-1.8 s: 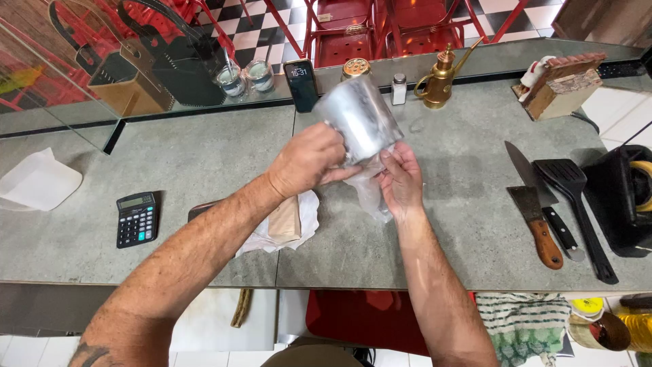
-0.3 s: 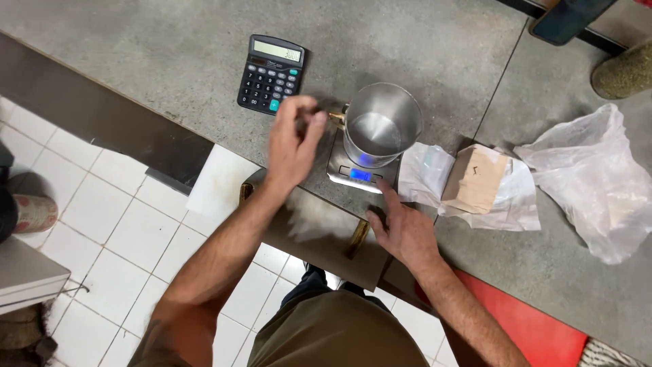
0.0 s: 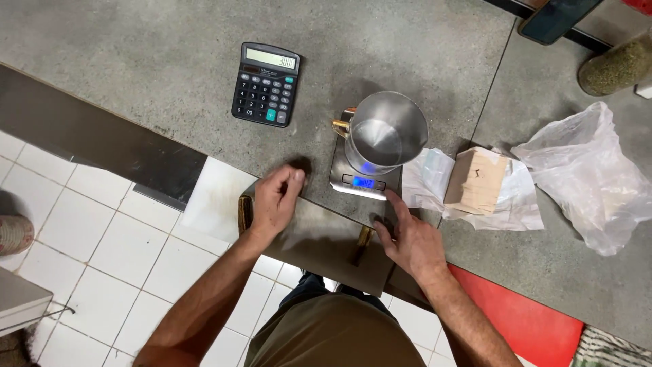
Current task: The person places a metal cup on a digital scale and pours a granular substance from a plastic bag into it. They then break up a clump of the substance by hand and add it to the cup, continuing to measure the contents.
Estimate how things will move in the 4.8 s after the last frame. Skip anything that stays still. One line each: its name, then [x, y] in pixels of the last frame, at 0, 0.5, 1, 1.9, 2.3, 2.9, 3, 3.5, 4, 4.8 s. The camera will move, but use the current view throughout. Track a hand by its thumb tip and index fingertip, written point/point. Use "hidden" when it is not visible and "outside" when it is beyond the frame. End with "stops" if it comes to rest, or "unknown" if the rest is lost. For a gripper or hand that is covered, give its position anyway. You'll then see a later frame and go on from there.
translucent plastic bag: [589, 173] [589, 173] [589, 173] outside outside [645, 156] [606, 152] [493, 106] [475, 112] [440, 89]
left hand: [299, 171]/[299, 179] [321, 205]/[316, 215] [568, 215]/[582, 178] outside outside outside [627, 174]/outside [439, 145]/[485, 74] [390, 115]/[398, 83] [383, 142]/[384, 107]
right hand: [378, 226]/[392, 190] [371, 221]/[391, 184] [583, 244]/[585, 243] outside outside [607, 173]/[569, 127] [608, 170]/[574, 123] [531, 124]/[536, 83] [499, 104]/[507, 80] [431, 96]/[460, 71]

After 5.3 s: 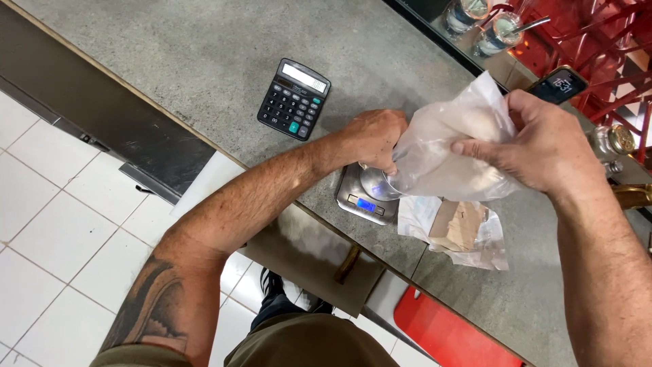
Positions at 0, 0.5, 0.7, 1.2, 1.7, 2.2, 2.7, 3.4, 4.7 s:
translucent plastic bag: [453, 143] [458, 145] [456, 142] [458, 149] [476, 140] [471, 141] [479, 143] [498, 131] [511, 153]
left hand: [390, 178]/[398, 146] [388, 176]/[396, 145] [389, 174]/[393, 144] [458, 131]/[451, 113] [457, 125]/[439, 97] [447, 119]/[451, 107] [449, 121]/[458, 104] [425, 164]/[452, 101] [364, 177]/[360, 154]
right hand: [460, 152]/[488, 125] [483, 147]/[491, 137] [492, 149]/[493, 139] [481, 157]/[490, 131] [501, 165]/[514, 155] [508, 160]/[527, 139] [514, 165]/[543, 140] [524, 168]/[557, 152] [516, 206]/[518, 203]

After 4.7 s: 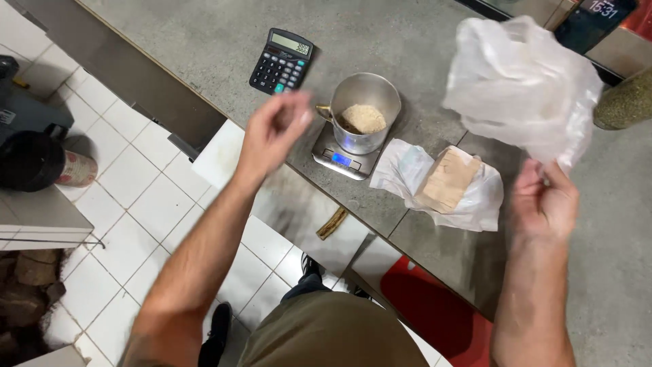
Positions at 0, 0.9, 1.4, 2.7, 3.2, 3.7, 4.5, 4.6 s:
translucent plastic bag: [522, 90] [606, 208] [606, 208] [627, 241] [636, 257] [619, 253] [624, 247] [624, 247]
beige yeast block: [448, 179] [448, 179] [448, 179] [448, 179] [448, 179] [448, 179] [465, 172] [470, 168]
left hand: [308, 118]/[308, 99] [335, 95]/[328, 78] [494, 202]/[517, 179] [612, 240]/[636, 189] [604, 207]/[614, 201] [612, 224]/[630, 216] [487, 177]/[472, 122] [479, 205]/[456, 139]
right hand: [550, 160]/[553, 156] outside [557, 237]/[644, 251] outside outside [589, 245]/[584, 236] [552, 260]/[553, 248] [522, 231]/[524, 219]

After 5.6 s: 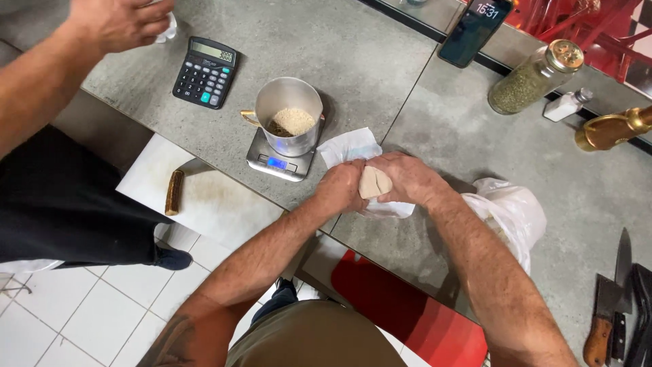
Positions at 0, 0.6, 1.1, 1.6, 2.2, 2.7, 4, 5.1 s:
translucent plastic bag: [506, 217] [506, 217] [506, 217] [518, 232] [509, 237] [520, 243] stops
beige yeast block: [374, 182] [373, 185] [417, 185] [417, 185] [417, 185] [400, 180] [394, 180] [408, 156]
beige yeast chunk: hidden hidden [391, 170] [514, 240] [504, 245] stops
white paper wrapper: [359, 168] [359, 168] [359, 168] [359, 168] [359, 168] [359, 168] [370, 177] [403, 186]
left hand: [362, 200]/[359, 171] [361, 205]/[361, 174] [393, 202]/[392, 161] [526, 276]/[510, 233] [483, 233]/[499, 206] [392, 200]/[386, 163] [386, 206]/[390, 163] [396, 181]/[404, 138]
right hand: [382, 201]/[368, 168] [383, 202]/[370, 159] [540, 253]/[580, 210] [542, 248]/[549, 243] [536, 238]/[544, 235] [401, 171]/[412, 168] [399, 208]/[403, 198] [415, 226]/[446, 204]

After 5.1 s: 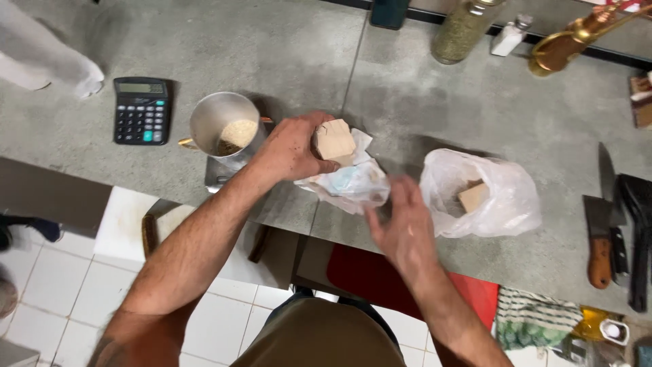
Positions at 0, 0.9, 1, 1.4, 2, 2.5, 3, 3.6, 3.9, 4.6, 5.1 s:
translucent plastic bag: [480, 195] [481, 180] [484, 179] [483, 191] [477, 183] [477, 183] [477, 183] [467, 186] [473, 180] [485, 165] [446, 179]
beige yeast block: [334, 141] [488, 176] [493, 181] [476, 181] [450, 182] [450, 182] [450, 182] [450, 182] [450, 182] [483, 165] [456, 170]
white paper wrapper: [346, 180] [346, 180] [346, 180] [346, 180] [317, 162] [338, 186] [323, 178] [318, 167] stops
left hand: [335, 168]/[333, 122] [485, 195]/[475, 173] [485, 191]/[480, 170] [455, 196]/[449, 174] [312, 180]/[314, 173] [323, 166]/[328, 162] [343, 187]/[349, 180] [457, 171]/[459, 155] [439, 157]/[439, 151] [474, 127]/[460, 126] [446, 147]/[440, 143]
right hand: [369, 205]/[391, 176] [516, 194]/[509, 185] [515, 202]/[508, 190] [557, 197]/[576, 186] [362, 184]/[363, 171] [387, 187]/[373, 178] [380, 185]/[374, 174] [474, 160]/[473, 149] [499, 201]/[519, 204] [506, 204]/[498, 220] [422, 185]/[414, 178]

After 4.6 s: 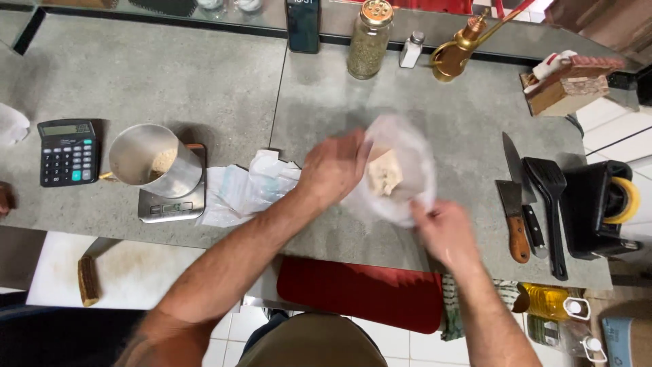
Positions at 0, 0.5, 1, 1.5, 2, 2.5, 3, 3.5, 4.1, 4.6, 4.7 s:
translucent plastic bag: [394, 171] [368, 187] [375, 185] [363, 188] [366, 194] [367, 186] [360, 182] [352, 179] [366, 187] stops
beige yeast block: [384, 171] [369, 178] [356, 184] [346, 188] [347, 191] [342, 187] [334, 184] [338, 183] [342, 182] [344, 187] [341, 187]
left hand: [370, 139]/[362, 140] [348, 159]/[347, 156] [328, 162]/[327, 167] [328, 154]/[325, 162] [330, 216]/[334, 202] [318, 220]/[326, 210] [317, 219]/[324, 212] [312, 223]/[324, 209] [315, 175]/[309, 171] stops
right hand: [415, 204]/[413, 219] [352, 195]/[346, 190] [364, 192]/[355, 187] [360, 202]/[345, 181] [350, 203]/[344, 173] [338, 189]/[351, 171] [347, 208]/[334, 169] [324, 205]/[323, 173] [345, 171]/[339, 180] [347, 193]/[353, 184] [346, 196]/[350, 183]

